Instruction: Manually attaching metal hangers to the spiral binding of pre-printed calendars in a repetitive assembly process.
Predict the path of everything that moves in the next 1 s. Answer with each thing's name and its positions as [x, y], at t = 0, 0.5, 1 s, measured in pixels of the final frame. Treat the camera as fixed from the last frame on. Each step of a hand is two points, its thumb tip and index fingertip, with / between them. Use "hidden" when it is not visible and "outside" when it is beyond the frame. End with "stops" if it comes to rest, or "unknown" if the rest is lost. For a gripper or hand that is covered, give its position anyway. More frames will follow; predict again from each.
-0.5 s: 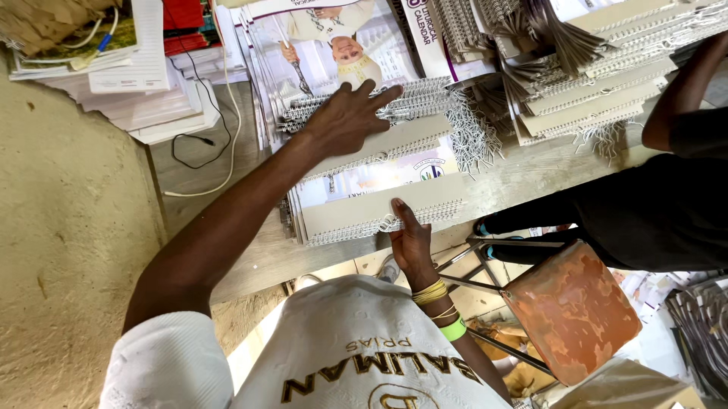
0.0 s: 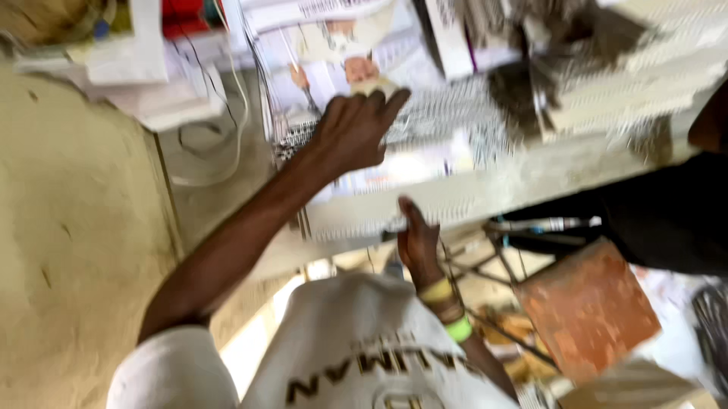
stack of spiral-bound calendars with pope portrait: [353, 77] [364, 75] [368, 128]
left hand: [370, 133]/[404, 90] [372, 135]/[412, 88] [402, 172]/[441, 135]
right hand: [401, 218]/[403, 202] [404, 201]/[405, 198] [404, 198]/[408, 188]

